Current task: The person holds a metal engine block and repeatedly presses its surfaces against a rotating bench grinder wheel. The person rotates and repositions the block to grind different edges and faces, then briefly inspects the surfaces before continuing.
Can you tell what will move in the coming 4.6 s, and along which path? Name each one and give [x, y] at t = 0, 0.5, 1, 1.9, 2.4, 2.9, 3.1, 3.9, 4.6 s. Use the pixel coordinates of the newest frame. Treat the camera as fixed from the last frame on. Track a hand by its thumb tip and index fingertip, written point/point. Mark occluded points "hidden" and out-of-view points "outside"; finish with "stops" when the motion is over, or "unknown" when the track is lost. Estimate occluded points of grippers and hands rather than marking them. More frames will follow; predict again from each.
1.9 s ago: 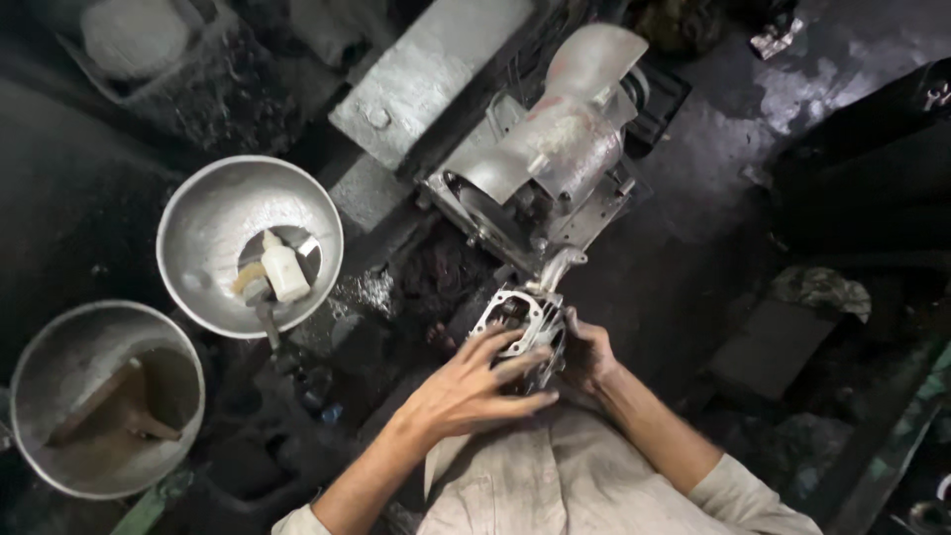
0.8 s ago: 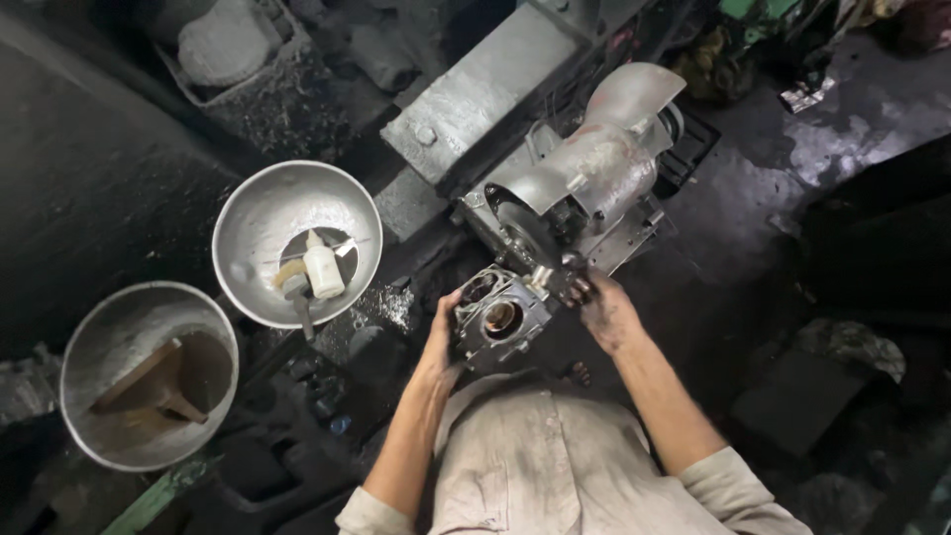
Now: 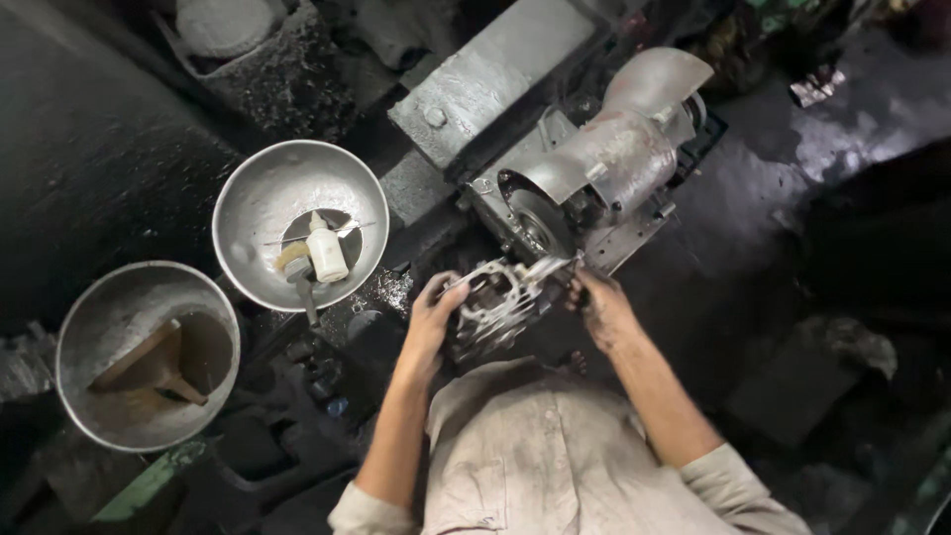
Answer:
finned metal engine block with curved pipe: [498, 306] [487, 310] [517, 292] [498, 305] [508, 305] [504, 300] [513, 289] [503, 297] [563, 351]
left hand: [464, 290]/[465, 285] [446, 289]/[461, 281] [491, 281]/[486, 266] [490, 314]/[471, 273] [504, 327]/[485, 281] [498, 331]/[481, 285] [505, 318]/[497, 264] [494, 345]/[489, 291] [549, 376]/[567, 368]
right hand: [580, 265]/[574, 274] [582, 271]/[576, 282] [606, 260]/[603, 270] [580, 258]/[576, 271] [583, 258]/[576, 268] [580, 257]/[572, 262] [604, 256]/[597, 256] [581, 250]/[576, 248] [625, 356]/[577, 325]

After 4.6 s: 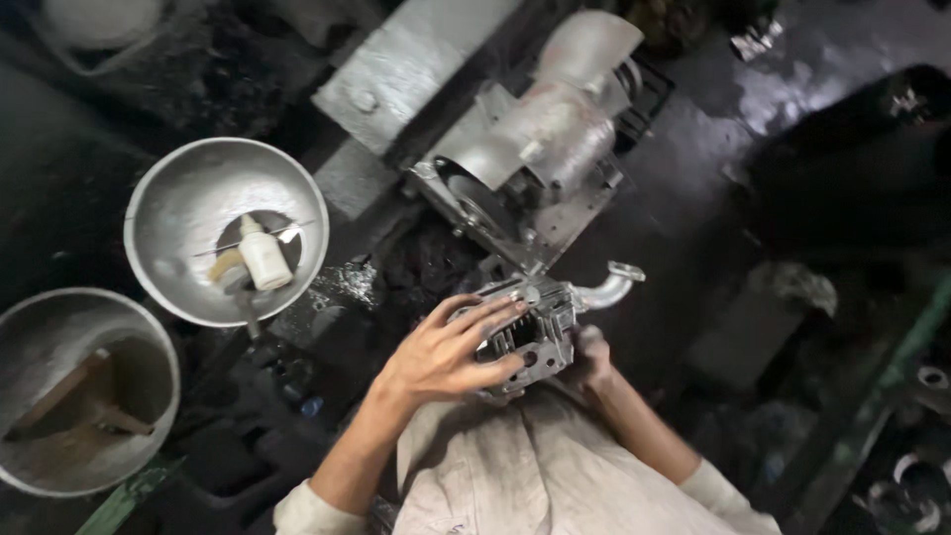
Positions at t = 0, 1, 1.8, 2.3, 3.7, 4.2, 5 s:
finned metal engine block with curved pipe: [523, 333] [438, 302] [455, 308] [459, 279] [449, 278] [467, 277] [486, 286]
left hand: [509, 363]/[525, 354] [376, 294]/[432, 288] [405, 330]/[420, 294] [411, 268]/[451, 257] [409, 298]/[408, 261] [451, 329]/[442, 284] [472, 339]/[467, 298]
right hand: [586, 330]/[538, 303] [515, 250]/[506, 244] [550, 258]/[533, 268] [557, 213]/[551, 240] [540, 241]/[527, 257] [551, 251]/[546, 249] [563, 242]/[551, 235]

